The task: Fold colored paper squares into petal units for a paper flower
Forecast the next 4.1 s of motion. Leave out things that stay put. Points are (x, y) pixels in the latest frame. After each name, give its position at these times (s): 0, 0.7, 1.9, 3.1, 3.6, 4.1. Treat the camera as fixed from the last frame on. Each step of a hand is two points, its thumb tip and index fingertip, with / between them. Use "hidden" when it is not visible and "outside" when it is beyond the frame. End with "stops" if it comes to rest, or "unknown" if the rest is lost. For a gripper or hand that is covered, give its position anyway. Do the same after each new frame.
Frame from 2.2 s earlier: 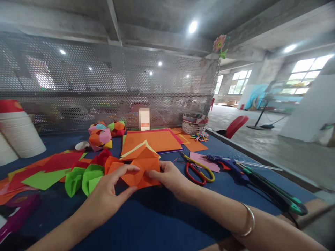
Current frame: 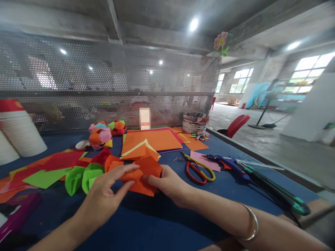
orange folded paper: (142, 176) (142, 176) (140, 183) (141, 192) (139, 176) (138, 171)
left hand: (134, 179)/(138, 167) (134, 178)/(136, 168) (133, 180)/(136, 165) (135, 183)/(133, 189) (134, 179)/(126, 192) (139, 179)/(132, 193)
right hand: (137, 180)/(144, 180) (138, 178)/(144, 180) (143, 187)/(146, 195) (148, 192)/(143, 194) (142, 183)/(139, 171) (141, 175)/(138, 182)

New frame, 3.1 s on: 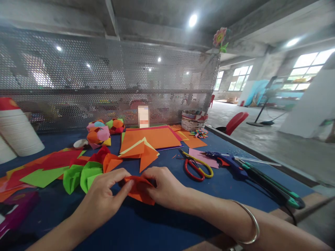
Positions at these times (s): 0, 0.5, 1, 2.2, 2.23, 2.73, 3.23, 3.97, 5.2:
orange folded paper: (139, 189) (137, 174) (136, 169) (128, 200) (128, 200) (130, 190) (129, 186) (129, 178) (129, 187)
left hand: (133, 180)/(131, 187) (132, 177)/(124, 190) (137, 176)/(130, 191) (128, 176)/(128, 181) (128, 176)/(128, 181) (140, 182)/(138, 177) (135, 183)/(135, 172) (144, 193)/(134, 194) (138, 184)/(137, 183)
right hand: (146, 189)/(141, 191) (140, 181)/(138, 169) (140, 172)/(137, 180) (141, 196)/(149, 198) (141, 196)/(149, 198) (138, 186)/(147, 192) (140, 182)/(144, 188) (142, 175)/(149, 183) (139, 184)/(146, 192)

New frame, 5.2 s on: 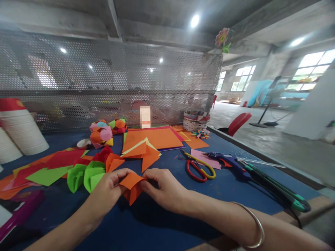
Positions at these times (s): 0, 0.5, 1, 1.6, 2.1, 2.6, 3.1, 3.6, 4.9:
orange folded paper: (132, 186) (134, 179) (135, 183) (127, 184) (128, 187) (132, 186) (133, 187) (136, 177) (134, 182)
left hand: (141, 184)/(139, 183) (146, 187)/(138, 191) (144, 185)/(139, 179) unknown
right hand: (141, 184)/(148, 191) (144, 176)/(151, 184) (143, 179)/(151, 186) (140, 188)/(133, 184) (138, 185)/(139, 186) (142, 184)/(141, 176) (143, 188)/(151, 195) (143, 180)/(147, 189) (142, 185)/(143, 195)

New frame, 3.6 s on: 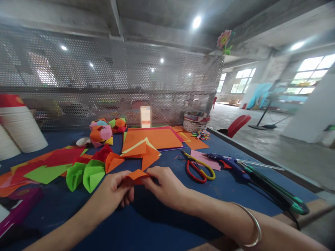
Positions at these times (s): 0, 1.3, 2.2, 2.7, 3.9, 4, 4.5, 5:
orange folded paper: (136, 177) (134, 182) (136, 170) (135, 169) (101, 162) (101, 162) (104, 161) (104, 161)
orange folded paper: (149, 155) (149, 155) (149, 155) (149, 155) (149, 155) (149, 155) (149, 155) (155, 152)
left hand: (138, 182)/(134, 191) (134, 182)/(132, 192) (133, 173)/(127, 186) (134, 174)/(123, 190) (144, 193)/(128, 210) (143, 192)/(128, 209) (143, 191)/(124, 208) (140, 185)/(124, 200)
right hand: (143, 180)/(146, 189) (141, 185)/(143, 194) (147, 170)/(150, 179) (146, 169)/(152, 176) (111, 165)/(113, 157) (110, 165)/(113, 156) (156, 150)/(159, 144) (156, 146)/(159, 141)

